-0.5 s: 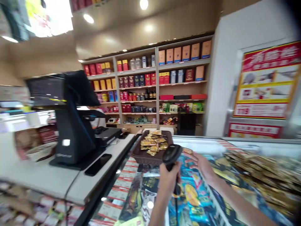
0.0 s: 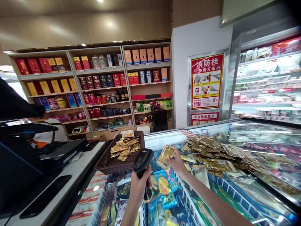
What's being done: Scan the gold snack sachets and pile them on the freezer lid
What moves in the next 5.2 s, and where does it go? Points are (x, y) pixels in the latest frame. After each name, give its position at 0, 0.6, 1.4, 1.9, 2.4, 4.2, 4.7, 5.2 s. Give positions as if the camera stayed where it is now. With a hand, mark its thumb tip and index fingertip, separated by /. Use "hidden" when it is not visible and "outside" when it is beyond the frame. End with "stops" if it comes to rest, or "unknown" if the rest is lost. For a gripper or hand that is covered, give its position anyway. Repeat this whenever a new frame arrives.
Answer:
black handheld barcode scanner: (143, 163) (147, 163) (152, 165) (153, 166) (153, 166) (141, 164) (143, 164) (136, 162)
gold snack sachet: (166, 156) (165, 159) (168, 147) (167, 149) (197, 143) hidden hidden hidden
gold snack sachet: hidden hidden hidden hidden hidden (129, 145) (123, 150) (140, 143)
left hand: (153, 166)/(151, 171) (157, 168)/(154, 174) (160, 170)/(156, 183) (162, 171)/(157, 183) (162, 171)/(156, 183) (149, 165)/(148, 176) (150, 166)/(148, 176) (145, 164)/(144, 176)
right hand: (165, 159)/(167, 147) (168, 156)/(173, 159) (171, 150)/(173, 152) (170, 152)/(173, 153) unknown

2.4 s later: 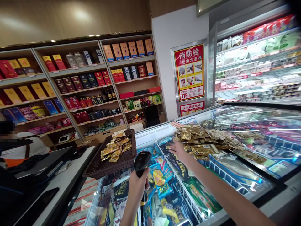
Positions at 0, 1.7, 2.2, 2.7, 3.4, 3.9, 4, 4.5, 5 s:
black handheld barcode scanner: (142, 163) (129, 164) (131, 164) (124, 163) (133, 160) (140, 161) (141, 161) (140, 163) (143, 163)
gold snack sachet: hidden (115, 147) (108, 154) (125, 143) (163, 146) (161, 143) (161, 142) (157, 141) (159, 140)
left hand: (150, 167)/(146, 179) (136, 164)/(137, 174) (138, 164)/(138, 174) (133, 163)/(134, 175) (143, 164)/(140, 172) (150, 167)/(147, 168) (150, 166)/(148, 169) (151, 166)/(148, 172) (153, 169)/(150, 174)

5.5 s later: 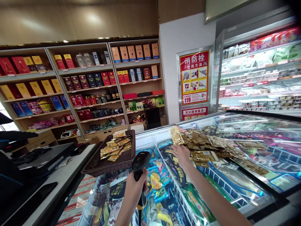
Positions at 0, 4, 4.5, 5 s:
black handheld barcode scanner: (140, 164) (130, 164) stops
gold snack sachet: hidden (108, 164) (124, 150) (134, 141)
left hand: (150, 169)/(146, 177) (139, 167)/(137, 176) (139, 167)/(137, 176) (138, 166)/(137, 172)

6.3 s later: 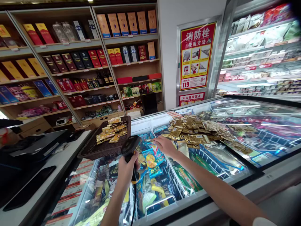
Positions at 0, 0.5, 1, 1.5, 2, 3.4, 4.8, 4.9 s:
black handheld barcode scanner: (130, 148) (127, 148) (131, 149) (135, 150) (133, 149) (122, 147) (116, 147) (117, 146)
gold snack sachet: (153, 141) (156, 135) (153, 130) (154, 129) (159, 131) hidden hidden hidden
gold snack sachet: hidden (113, 140) (113, 140) (113, 140) (113, 140) (109, 142) (146, 140) (147, 139)
left hand: (139, 152)/(137, 156) (137, 151)/(134, 157) (139, 154)/(137, 160) (144, 156)/(140, 163) (143, 154)/(139, 162) (128, 153)/(127, 157) (124, 149)/(123, 156) (125, 149)/(123, 156)
right hand: (155, 141)/(152, 141) (158, 135)/(162, 140) (158, 131)/(161, 135) (159, 131)/(161, 135) (161, 130)/(165, 134) (111, 142)/(115, 142) (153, 140)/(150, 139) (155, 143)/(152, 137)

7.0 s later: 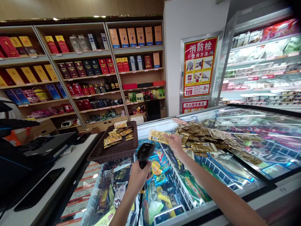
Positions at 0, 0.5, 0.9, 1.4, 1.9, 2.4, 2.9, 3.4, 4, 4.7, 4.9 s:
black handheld barcode scanner: (145, 154) (143, 153) (143, 153) (138, 151) (130, 151) (134, 154) (133, 152) (134, 152) (141, 153) (144, 154) (144, 154)
gold snack sachet: (159, 136) (170, 129) (182, 124) hidden hidden hidden hidden hidden hidden hidden hidden
gold snack sachet: hidden hidden hidden hidden (127, 132) (124, 133) (135, 122) (161, 138) (158, 132) (159, 132) (162, 135)
left hand: (153, 161)/(149, 165) (151, 159)/(148, 163) (151, 159)/(148, 164) (146, 156)/(143, 162) (138, 153)/(136, 159) (139, 158)/(135, 163) (140, 155)/(138, 161) (142, 156)/(140, 161) (149, 158)/(146, 165) (152, 160)/(148, 167) (152, 160)/(148, 167)
right hand: (164, 134)/(167, 141) (174, 128)/(174, 132) (187, 129)/(190, 131) (172, 134)/(173, 133) (130, 134)/(129, 134) (123, 137)/(123, 137) (135, 119)/(136, 120) (164, 132)/(167, 134) (162, 133)/(166, 135) (162, 133)/(165, 134) (165, 135)/(167, 135)

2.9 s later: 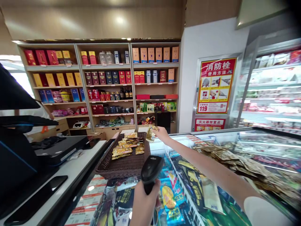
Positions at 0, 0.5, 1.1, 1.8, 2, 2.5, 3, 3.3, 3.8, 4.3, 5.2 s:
black handheld barcode scanner: (151, 172) (153, 173) (161, 176) (165, 178) (165, 178) (165, 178) (165, 178) (163, 177) (147, 169) (140, 170) (151, 173)
gold snack sachet: (151, 134) (185, 159) (185, 151) (188, 153) (189, 156) (211, 156) (213, 155) hidden hidden hidden hidden
gold snack sachet: hidden hidden hidden hidden hidden hidden hidden hidden (127, 157) (142, 162) (181, 176)
left hand: (160, 178)/(156, 186) (165, 181)/(159, 187) (172, 185)/(166, 194) (176, 189)/(170, 199) (176, 190)/(170, 198) (177, 188)/(171, 199) (177, 188)/(170, 201) (177, 187)/(170, 199) (157, 176)/(152, 188) (148, 175)/(143, 182) (162, 180)/(157, 190)
right hand: (151, 130)/(151, 131) (185, 151)/(188, 154) (184, 152)/(187, 156) (184, 152)/(186, 154) (185, 154)/(187, 154) (204, 151)/(207, 152) unknown

